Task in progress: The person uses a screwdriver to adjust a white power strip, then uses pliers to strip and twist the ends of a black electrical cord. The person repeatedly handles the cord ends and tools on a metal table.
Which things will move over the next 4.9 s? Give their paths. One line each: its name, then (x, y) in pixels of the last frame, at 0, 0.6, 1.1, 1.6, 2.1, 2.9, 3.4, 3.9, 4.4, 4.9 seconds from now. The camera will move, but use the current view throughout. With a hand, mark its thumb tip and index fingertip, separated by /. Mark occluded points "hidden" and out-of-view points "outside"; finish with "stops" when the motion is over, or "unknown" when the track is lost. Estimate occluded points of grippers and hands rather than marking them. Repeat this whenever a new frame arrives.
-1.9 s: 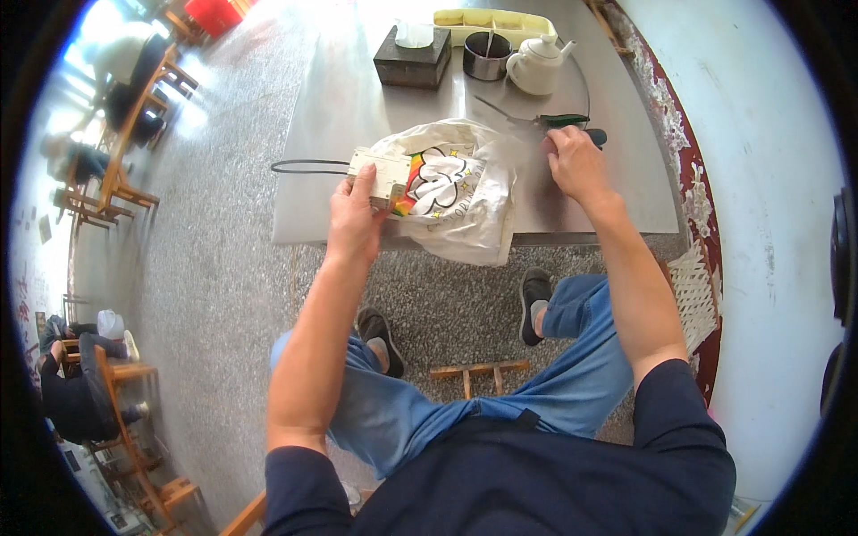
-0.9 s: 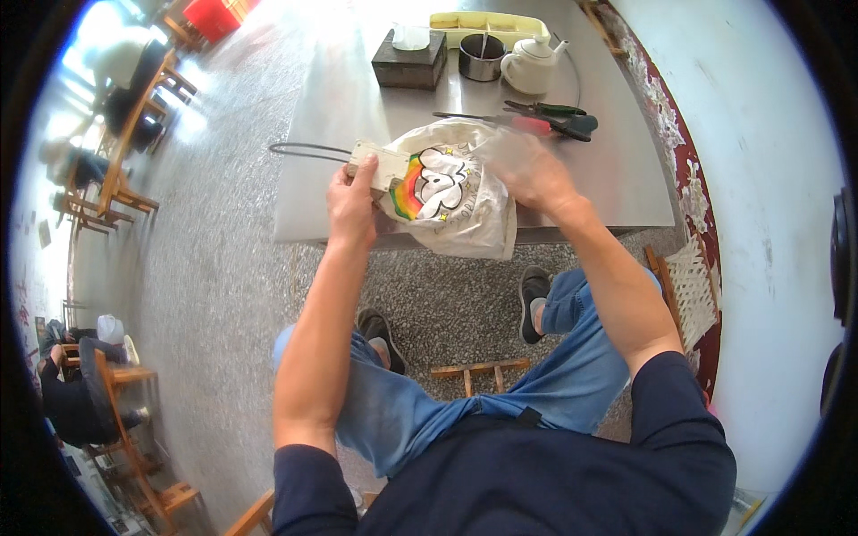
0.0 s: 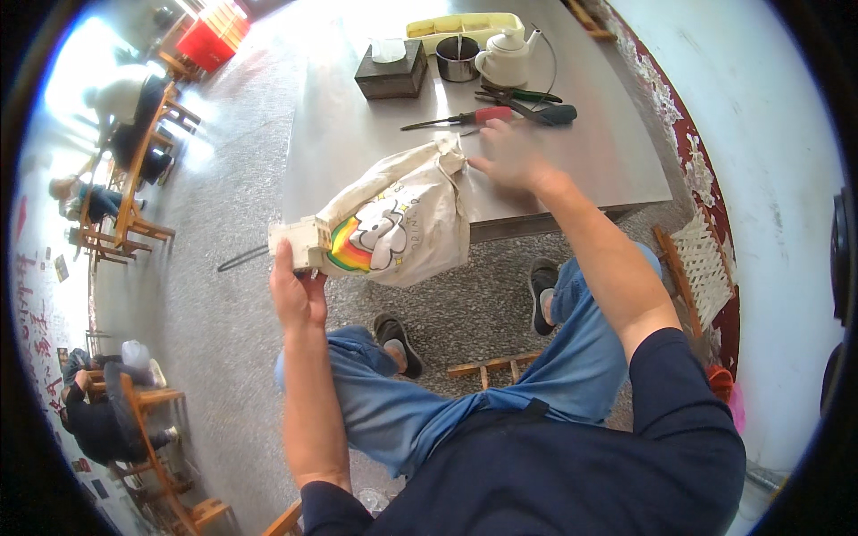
white circuit breaker with wire loop: (300, 243) (344, 232) (696, 269) (649, 276) (557, 229) (545, 226) (526, 217) (533, 228) (526, 241) (428, 237)
white cloth with rainbow print: (399, 217) (400, 244) (700, 316) (749, 414) (742, 421) (733, 425) (747, 415) (751, 403) (761, 371) (637, 183)
left hand: (280, 241)/(292, 229) (323, 222)/(340, 209) (706, 253)/(699, 234) (658, 261)/(651, 249) (562, 226)/(543, 200) (546, 221)/(530, 194) (523, 214)/(509, 186) (525, 219)/(519, 197) (513, 233)/(513, 205) (394, 233)/(414, 202)
right hand: (470, 155)/(485, 132) (402, 215)/(393, 216) (725, 328)/(720, 287) (774, 408)/(766, 405) (777, 422)/(768, 429) (781, 416)/(779, 421) (779, 417)/(777, 414) (787, 411)/(787, 406) (802, 361)/(804, 341) (762, 133)/(721, 42)

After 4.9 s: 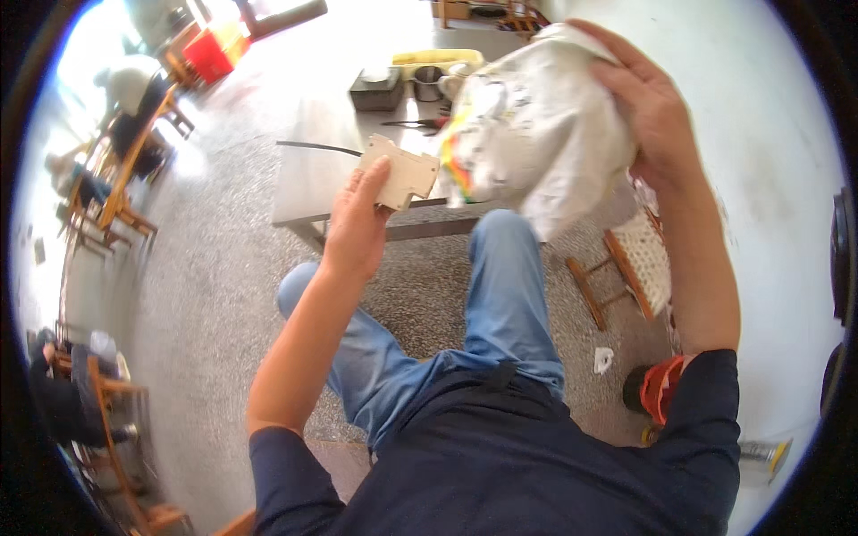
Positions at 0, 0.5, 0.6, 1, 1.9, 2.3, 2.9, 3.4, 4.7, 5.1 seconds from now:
white circuit breaker with wire loop: (399, 174) (357, 176) (363, 173) (366, 171) (365, 181) (368, 182) (380, 180) stops
white cloth with rainbow print: (539, 131) (377, 191) (380, 194) (387, 189) (379, 187) (382, 188) (392, 182) (370, 186) (368, 180) (377, 189)
left hand: (378, 163)/(392, 154) (351, 169)/(363, 182) (345, 166)/(366, 179) (374, 169)/(364, 177) (392, 195)/(364, 169) (393, 193)/(368, 167) (396, 195)/(376, 160) (396, 189)/(381, 161) (400, 187)/(386, 160) (398, 183)/(381, 165)
right hand: (596, 66)/(569, 30) (376, 181)/(371, 154) (374, 186)/(373, 159) (380, 160)/(376, 168) (372, 164)/(368, 159) (375, 169)/(375, 163) (390, 162)/(382, 160) (386, 160)/(383, 158) (385, 157)/(383, 158) (382, 153)/(381, 155)

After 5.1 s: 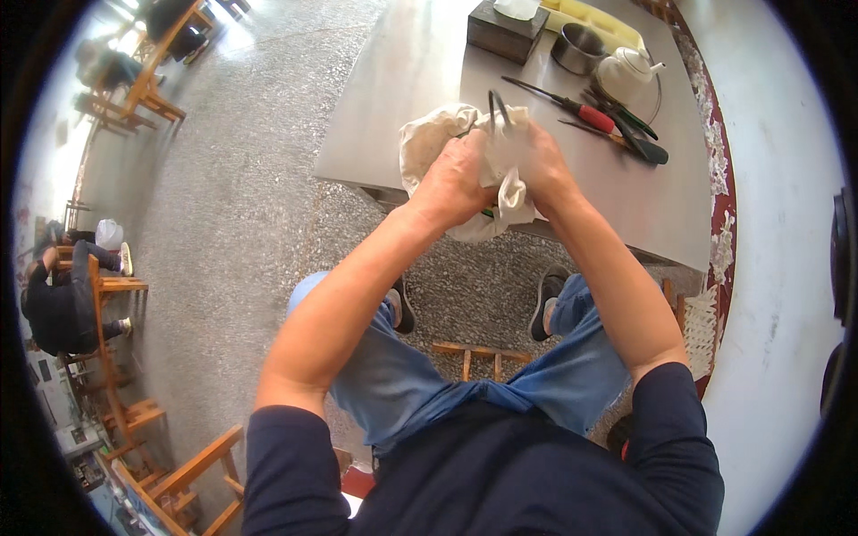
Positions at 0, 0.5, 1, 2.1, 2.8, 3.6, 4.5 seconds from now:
white circuit breaker with wire loop: (493, 158) (494, 156) (480, 168) (458, 156) (462, 135) (434, 116) (464, 158)
white cloth with rainbow print: (476, 172) (526, 172) (512, 175) (496, 174) (494, 178) (486, 174) (482, 186)
left hand: (509, 180)/(492, 143) (495, 188)/(482, 146) (489, 197)/(476, 157) (465, 188)/(451, 135) (441, 112)/(469, 117) (410, 95)/(467, 115) (472, 126)/(440, 146)
right hand: (498, 127)/(493, 124) (553, 158)/(535, 151) (516, 160)/(504, 150) (523, 132)/(506, 129) (505, 149)/(493, 127) (523, 139)/(511, 125) (506, 152)/(493, 132)

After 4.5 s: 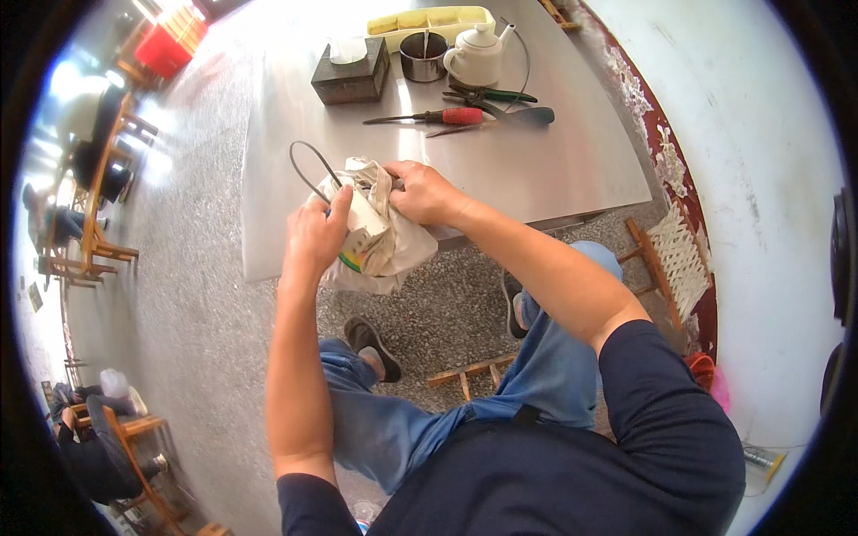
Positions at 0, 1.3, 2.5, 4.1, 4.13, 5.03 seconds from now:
white circuit breaker with wire loop: (357, 217) (349, 179) (337, 185) stops
white cloth with rainbow print: (382, 234) (315, 224) stops
long black wire: (527, 60) (536, 79) (392, 265) (213, 283) (210, 282) (308, 165)
green-handled wire stripper pliers: (485, 98) (485, 98) (485, 98) (385, 215) (381, 216) (390, 197)
left hand: (347, 188)/(335, 214) (356, 196)/(321, 158) (387, 221)/(392, 206) (323, 247)/(323, 220) (324, 246)/(325, 221) (336, 224)/(353, 231)
right hand: (392, 194)/(376, 180) (542, 83)/(536, 76) (420, 214)/(417, 209) (408, 253)/(390, 257) (402, 256)/(389, 260) (373, 247)/(372, 237)

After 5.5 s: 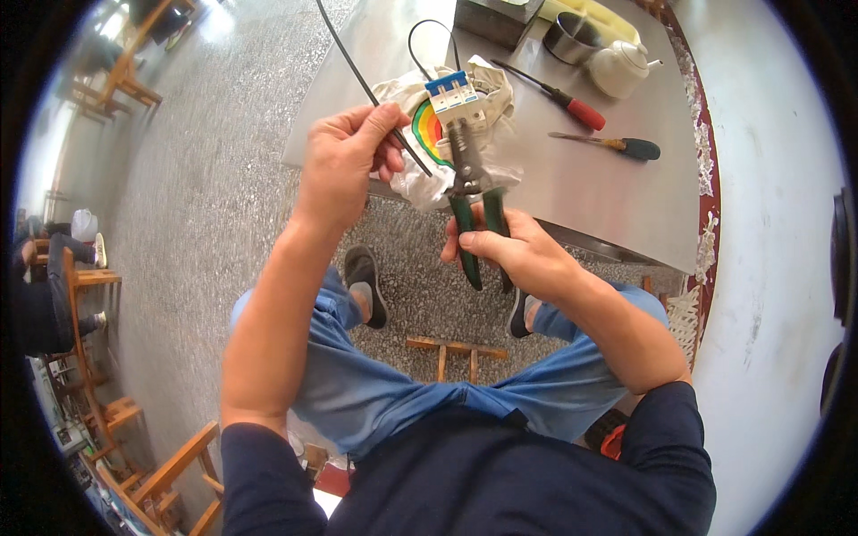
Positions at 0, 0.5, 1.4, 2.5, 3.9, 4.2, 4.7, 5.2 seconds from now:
long black wire: (362, 83) (362, 86) (374, 96) (370, 92) (277, 190) (298, 210) (314, 175) (209, 267)
green-handled wire stripper pliers: (472, 185) (442, 214) (436, 220) (436, 215) (433, 334) (454, 367) (471, 361) (462, 360)
left hand: (395, 109)/(411, 127) (393, 113)/(408, 130) (400, 126)/(413, 140) (396, 125)/(412, 138) (377, 283)/(392, 290) (411, 338)/(422, 340) (440, 369)/(447, 371) (328, 339)/(361, 350)
right hand: (464, 241)/(450, 229) (462, 279)/(431, 270) (463, 284)/(428, 270) (459, 282)/(441, 277) (445, 347)/(444, 332) (457, 377)/(458, 363) (469, 375)/(463, 358) (479, 381)/(464, 360)

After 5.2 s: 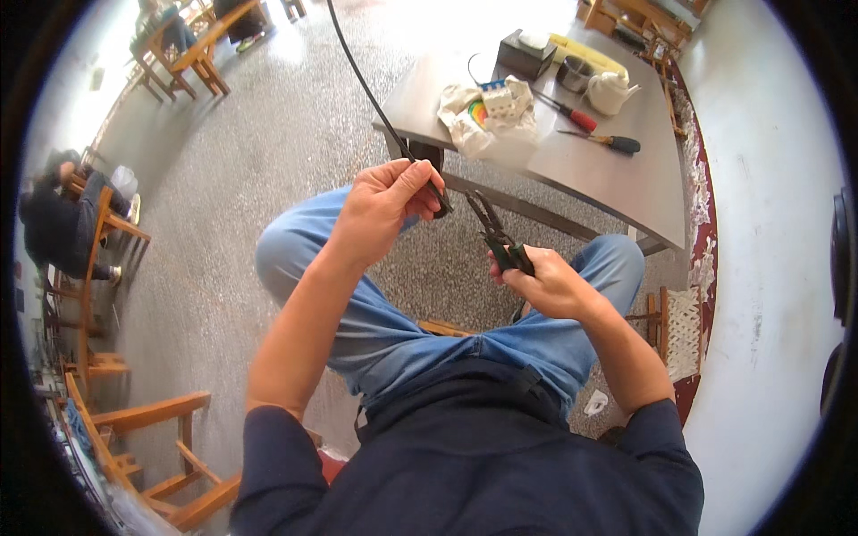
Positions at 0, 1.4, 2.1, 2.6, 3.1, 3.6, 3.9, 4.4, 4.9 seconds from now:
long black wire: (371, 96) (433, 231) (425, 193) (440, 122) (372, 104) (377, 103) (358, 93) (372, 90) (428, 143)
green-handled wire stripper pliers: (497, 237) (483, 272) (472, 264) (474, 262) (559, 140) (550, 132) (555, 124) stops
left hand: (421, 163)/(436, 184) (438, 209)/(445, 233) (436, 203)/(439, 225) (425, 201)/(429, 224) (396, 193)/(406, 212) (414, 181)/(428, 197) (415, 176)/(428, 191) (428, 172)/(437, 188) (457, 248)/(449, 219)
right hand: (507, 276)/(495, 262) (499, 297)/(515, 290) (492, 290)/(505, 283) (486, 288)/(494, 279) (556, 160)/(570, 151) (554, 152)/(567, 136) (542, 148)/(546, 142) (452, 199)/(457, 212) (455, 231)/(459, 241)

